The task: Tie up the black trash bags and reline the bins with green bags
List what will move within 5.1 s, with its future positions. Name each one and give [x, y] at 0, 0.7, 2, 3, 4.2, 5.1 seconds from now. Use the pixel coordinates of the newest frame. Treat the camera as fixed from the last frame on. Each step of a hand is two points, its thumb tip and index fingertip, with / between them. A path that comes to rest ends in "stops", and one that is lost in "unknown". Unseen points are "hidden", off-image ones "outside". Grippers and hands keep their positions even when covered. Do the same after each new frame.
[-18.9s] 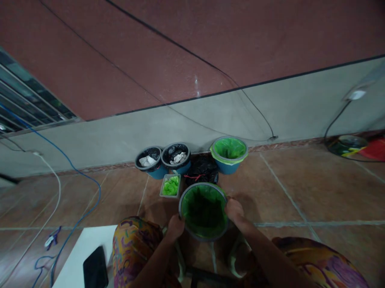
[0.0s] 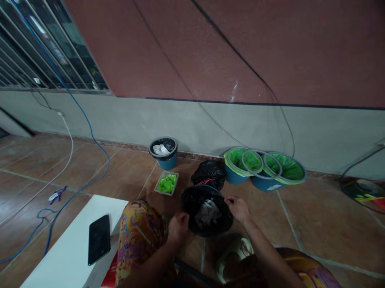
left hand: [187, 215]/[189, 218] [204, 205]/[206, 212] [205, 206]/[208, 203] [212, 207]/[217, 205] [210, 207]/[209, 211] [200, 191]/[201, 194]
right hand: [226, 199]/[223, 201] [220, 191]/[217, 195] [206, 193]/[206, 201] [208, 195]/[204, 196] [208, 202]/[212, 205] [207, 205]/[208, 208]

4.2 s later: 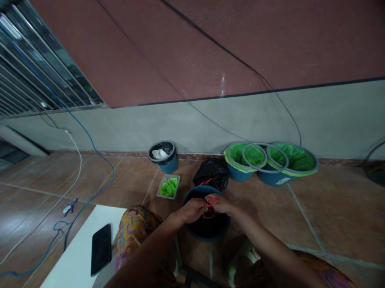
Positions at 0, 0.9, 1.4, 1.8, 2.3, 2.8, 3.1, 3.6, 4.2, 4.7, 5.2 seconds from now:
left hand: [207, 209]/[207, 214] [196, 193]/[198, 197] [199, 209]/[205, 201] [201, 202]/[204, 203] [199, 207]/[201, 209] [192, 215]/[194, 216] [190, 216]/[191, 223] [196, 197]/[198, 203] [205, 206]/[207, 205] [203, 210]/[208, 212] [201, 205]/[201, 205]
right hand: [206, 204]/[209, 207] [205, 208]/[206, 211] [207, 203]/[200, 203] unknown

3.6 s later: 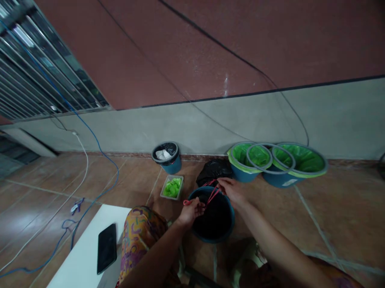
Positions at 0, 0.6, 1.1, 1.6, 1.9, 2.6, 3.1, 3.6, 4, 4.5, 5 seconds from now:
left hand: [200, 198]/[202, 204] [209, 208]/[211, 206] [207, 212]/[212, 213] [205, 206]/[205, 206] [206, 205]/[204, 206] [205, 212]/[207, 204] [202, 210]/[207, 212] [203, 213]/[204, 216] [202, 214]/[205, 216] [205, 214]/[202, 215] [203, 218]/[202, 210]
right hand: [218, 180]/[217, 181] [202, 201]/[197, 198] [209, 210]/[200, 202] [209, 212]/[206, 207] [209, 209]/[206, 209] [208, 208]/[209, 213] [205, 211]/[209, 216] [206, 210]/[202, 212] [206, 211]/[205, 215] [204, 211]/[204, 214] [204, 214]/[202, 217]

